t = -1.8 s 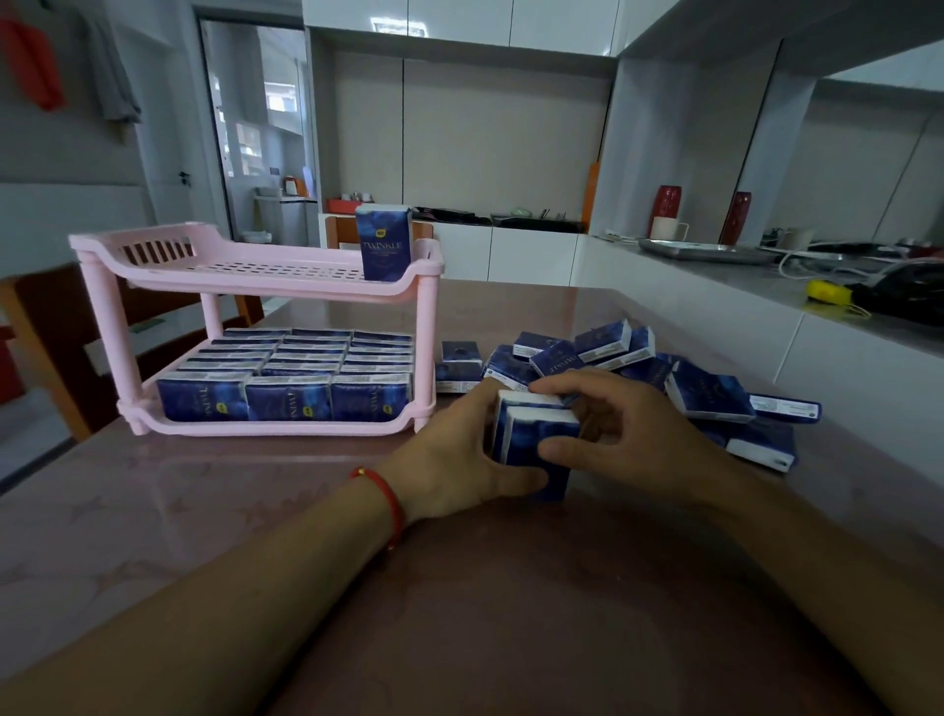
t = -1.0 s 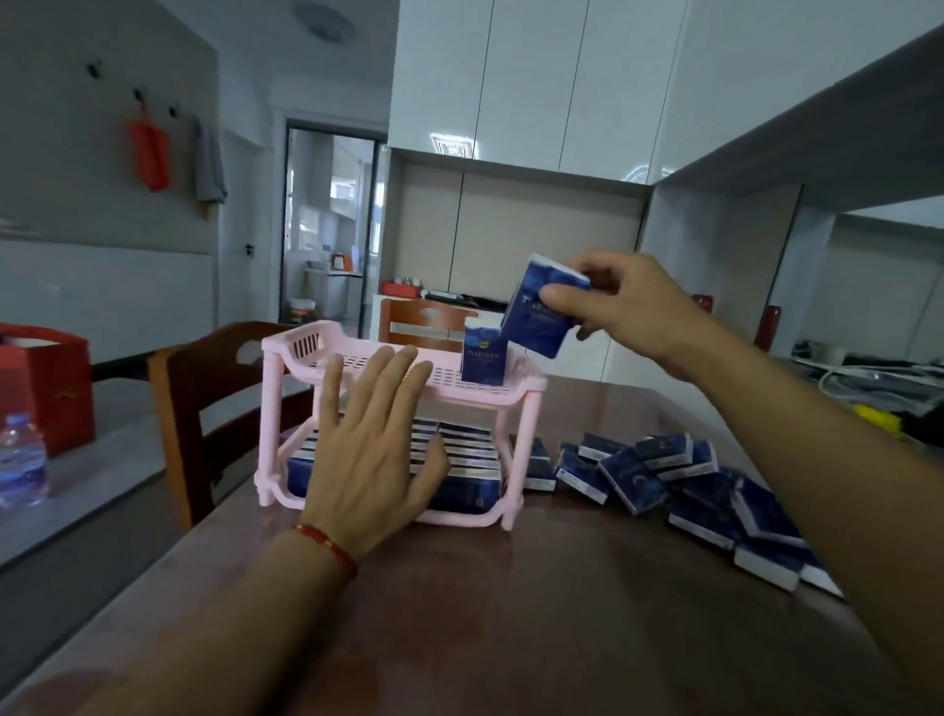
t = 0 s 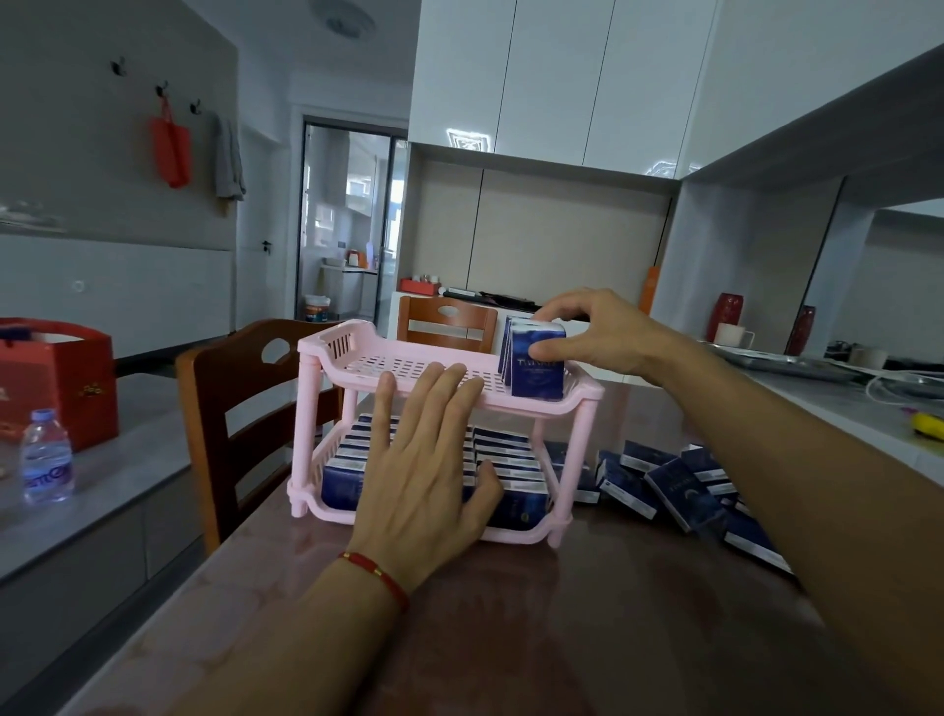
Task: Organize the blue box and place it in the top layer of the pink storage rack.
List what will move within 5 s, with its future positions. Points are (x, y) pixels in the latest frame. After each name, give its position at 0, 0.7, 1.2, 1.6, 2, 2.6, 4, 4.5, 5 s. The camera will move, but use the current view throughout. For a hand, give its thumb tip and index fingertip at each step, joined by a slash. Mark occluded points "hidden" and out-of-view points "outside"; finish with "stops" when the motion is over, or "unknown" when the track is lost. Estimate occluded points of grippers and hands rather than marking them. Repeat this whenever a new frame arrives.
blue box: (867, 547) (867, 547) (867, 547) (867, 547) (874, 547) (844, 605) (746, 538) (717, 524) (758, 580)
blue box: hidden hidden hidden hidden hidden (890, 541) (876, 529) (793, 587) (790, 553)
left hand: (491, 460)/(475, 384) (489, 463)/(478, 387) (479, 467)/(473, 388) (555, 556)/(571, 506) (661, 637)/(683, 608) (818, 626)/(828, 536) (720, 540)/(725, 508) (697, 533)/(706, 497) (764, 610)/(741, 540)
right hand: (530, 346)/(533, 324) (538, 371)/(530, 314) (556, 344)/(557, 308) (822, 506)/(803, 495) (848, 561)/(861, 515) (818, 572)/(815, 569) (904, 566)/(923, 519) (837, 625)/(823, 571) (798, 595)/(791, 514)

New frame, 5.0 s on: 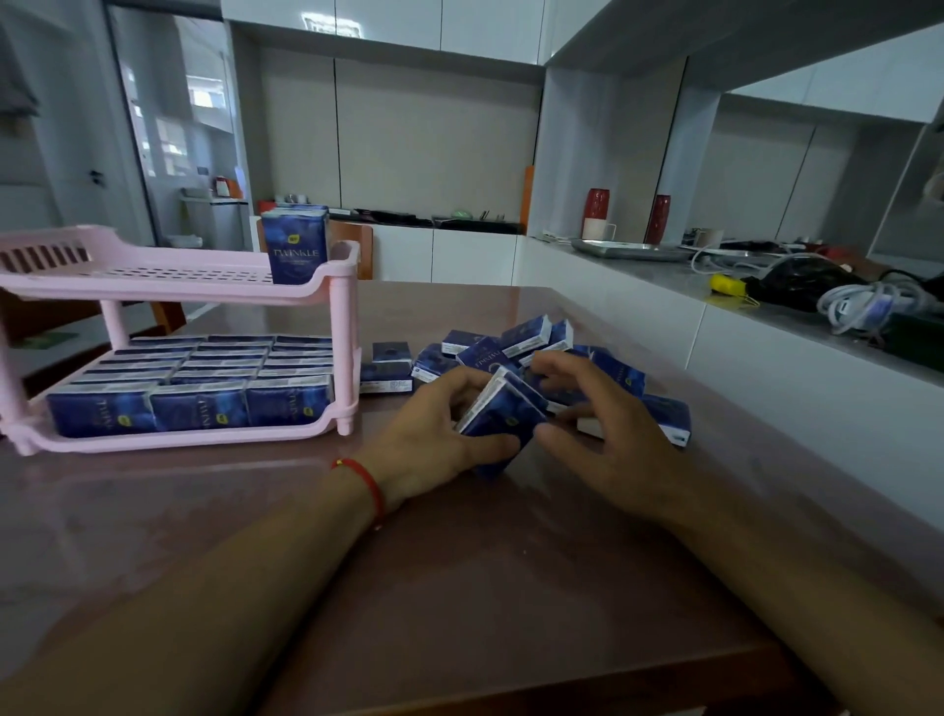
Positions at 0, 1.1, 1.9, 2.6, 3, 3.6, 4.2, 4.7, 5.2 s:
blue box: (499, 419) (289, 176) (291, 248) stops
blue box: (527, 391) (296, 122) (264, 211) hidden hidden hidden hidden hidden hidden
left hand: (513, 445)/(503, 392) (225, 365)/(199, 279) (220, 364)/(200, 279) (223, 366)/(202, 277) (220, 365)/(199, 275) (211, 203)/(211, 165) (270, 154)/(318, 214) (273, 147)/(322, 204) (280, 155)/(325, 207)
right hand: (535, 426)/(533, 358) (313, 159)/(304, 131) (293, 232)/(285, 204) (258, 121)/(255, 216) (239, 130)/(249, 211) (300, 92)/(301, 148) (279, 271)/(279, 216) (273, 272)/(272, 221) (258, 276)/(321, 201)

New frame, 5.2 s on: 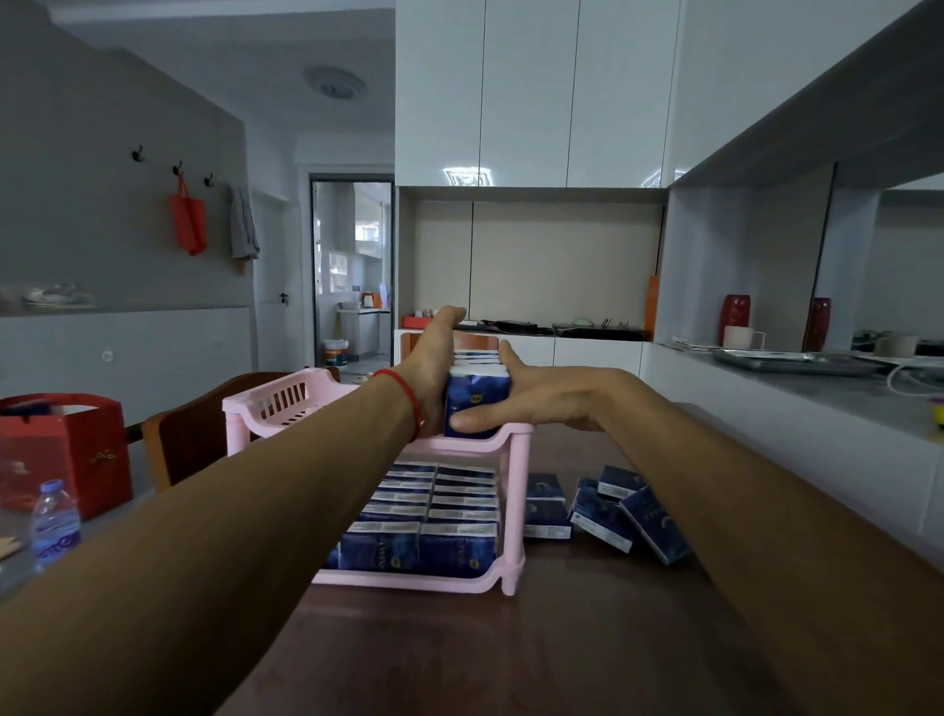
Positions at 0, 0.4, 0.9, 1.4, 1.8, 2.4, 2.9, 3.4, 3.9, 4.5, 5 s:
blue box: (655, 524) (655, 524) (655, 524) (655, 524) (655, 524) (655, 524) (655, 524) (650, 518) (630, 591) (637, 606) (664, 660)
blue box: hidden hidden hidden hidden hidden hidden hidden (829, 547) (753, 529) (779, 660) (660, 576)
left hand: (467, 314)/(498, 355) (466, 321)/(492, 353) (456, 326)/(474, 359) (443, 314)/(470, 352) (444, 301)/(461, 332) (423, 291)/(446, 313) (507, 427)/(525, 422) (607, 600)/(622, 560) (626, 622)/(615, 566) (633, 621)/(628, 555) (683, 691)/(647, 589)
right hand: (450, 432)/(493, 349) (460, 431)/(463, 363) (515, 419)/(534, 349) (481, 379)/(475, 360) (489, 373)/(476, 361) (474, 395)/(471, 345) (720, 505)/(704, 485) (655, 552)/(676, 504) (764, 494)/(754, 538) (863, 650)/(818, 639) (706, 573)/(700, 588)

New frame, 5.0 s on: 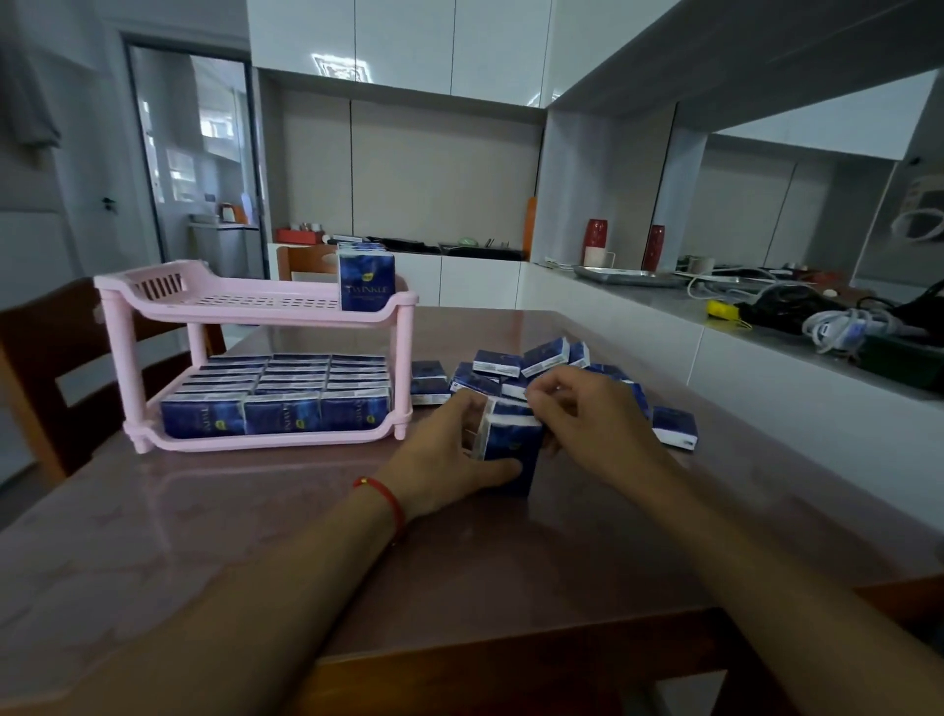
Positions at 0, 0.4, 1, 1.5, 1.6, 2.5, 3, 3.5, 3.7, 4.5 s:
blue box: (510, 450) (469, 407) (281, 241) (319, 274) stops
blue box: (513, 409) (464, 363) hidden hidden hidden hidden hidden hidden hidden hidden
blue box: (472, 381) hidden hidden hidden hidden hidden (474, 380) (482, 372) (468, 366) (407, 425)
blue box: (429, 391) (429, 391) (429, 391) (429, 391) (429, 391) (429, 391) (429, 391) (429, 391) (429, 391) (446, 403)
left hand: (520, 464)/(501, 410) (481, 418)/(461, 360) (285, 256)/(277, 215) (320, 286)/(320, 247) (320, 286)/(319, 242) (310, 297)/(304, 251) (343, 330)/(349, 317) (414, 443)/(425, 423) (405, 426)/(418, 410) (405, 430)/(406, 407)
right hand: (537, 388)/(534, 400) (468, 394)/(466, 347) (436, 328)/(437, 308) (430, 339)/(428, 327) (428, 340)/(425, 328) (433, 340)/(428, 331) (488, 393)/(488, 370) (494, 372)/(492, 369) (496, 363)/(482, 368) (432, 408)/(441, 380)

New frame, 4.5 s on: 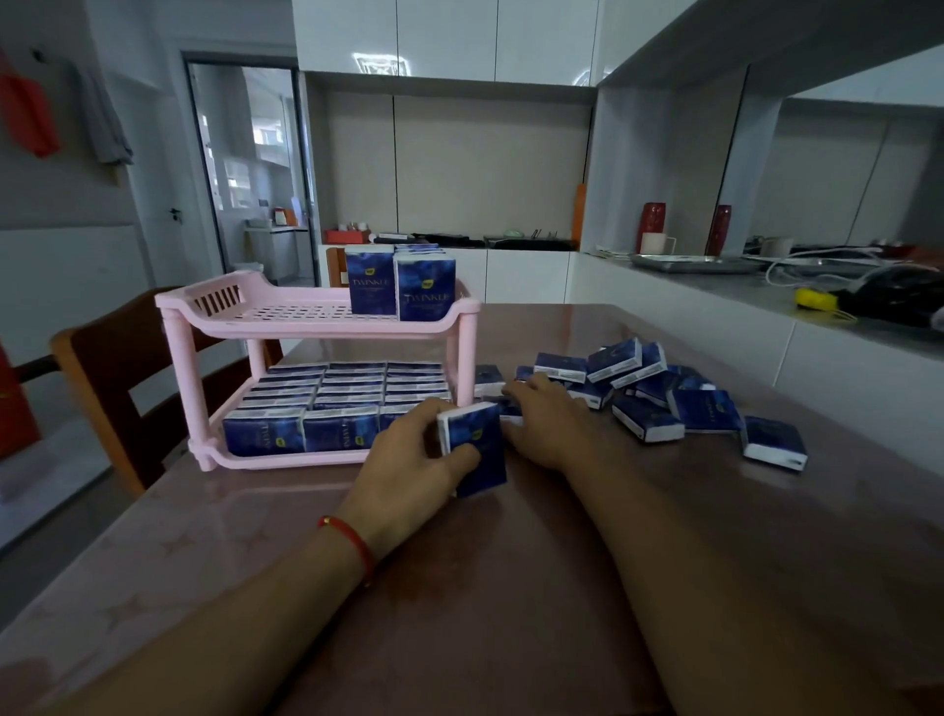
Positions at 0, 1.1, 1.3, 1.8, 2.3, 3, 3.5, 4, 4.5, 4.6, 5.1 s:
blue box: (474, 446) (481, 463) (480, 464) (403, 361) (354, 274) (373, 284) stops
blue box: (507, 413) (472, 417) (474, 419) (390, 305) (349, 236) (369, 248) hidden hidden hidden hidden hidden
blue box: (773, 443) (773, 443) (773, 443) (773, 443) (773, 443) (773, 443) (773, 443) (773, 443) (763, 435) (771, 435) (608, 441)
left hand: (470, 451)/(471, 425) (481, 484)/(471, 418) (483, 483)/(473, 423) (407, 368)/(380, 318) (347, 286)/(341, 247) (371, 316)/(367, 274) (349, 306)/(351, 265) (534, 430)/(550, 407) (595, 450)/(590, 429) (601, 453)/(597, 432) (598, 452)/(584, 422)
right hand: (493, 420)/(501, 389) (494, 453)/(469, 408) (489, 458)/(473, 419) (517, 343)/(503, 394) (486, 372)/(484, 351) (470, 376)/(458, 371) (478, 369)/(462, 366) (567, 382)/(563, 392) (732, 452)/(752, 433) (749, 452)/(772, 422) (643, 450)/(643, 395)

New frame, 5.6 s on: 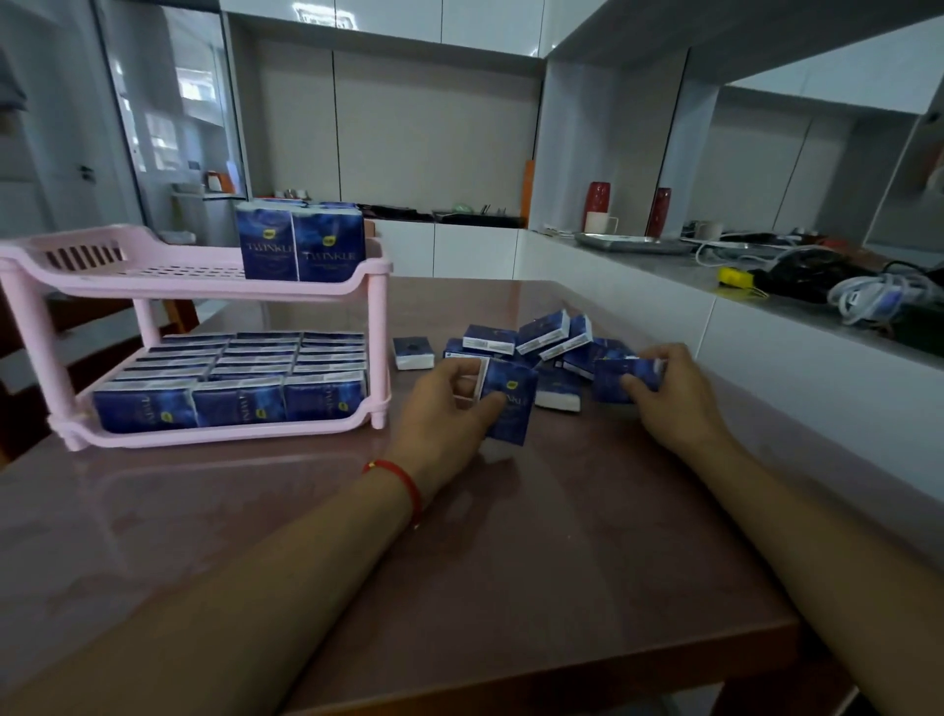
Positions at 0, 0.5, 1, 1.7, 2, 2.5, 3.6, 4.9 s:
blue box: (506, 400) (471, 402) (472, 367) (159, 137) (228, 176) hidden hidden hidden
blue box: (627, 379) (509, 410) (477, 416) (201, 215) (247, 238) (257, 245) (280, 244) (254, 240)
left hand: (500, 393)/(496, 371) (470, 409)/(472, 376) (488, 430)/(473, 370) (205, 241)/(194, 182) (245, 268)/(247, 217) (251, 278)/(258, 246) (309, 223)/(318, 194) (485, 430)/(509, 402)
right hand: (623, 374)/(646, 357) (508, 400)/(507, 347) (509, 358)/(485, 364) (407, 341)/(430, 296) (419, 364)/(439, 309) (386, 351)/(410, 284) (404, 351)/(423, 298) (538, 359)/(552, 337)

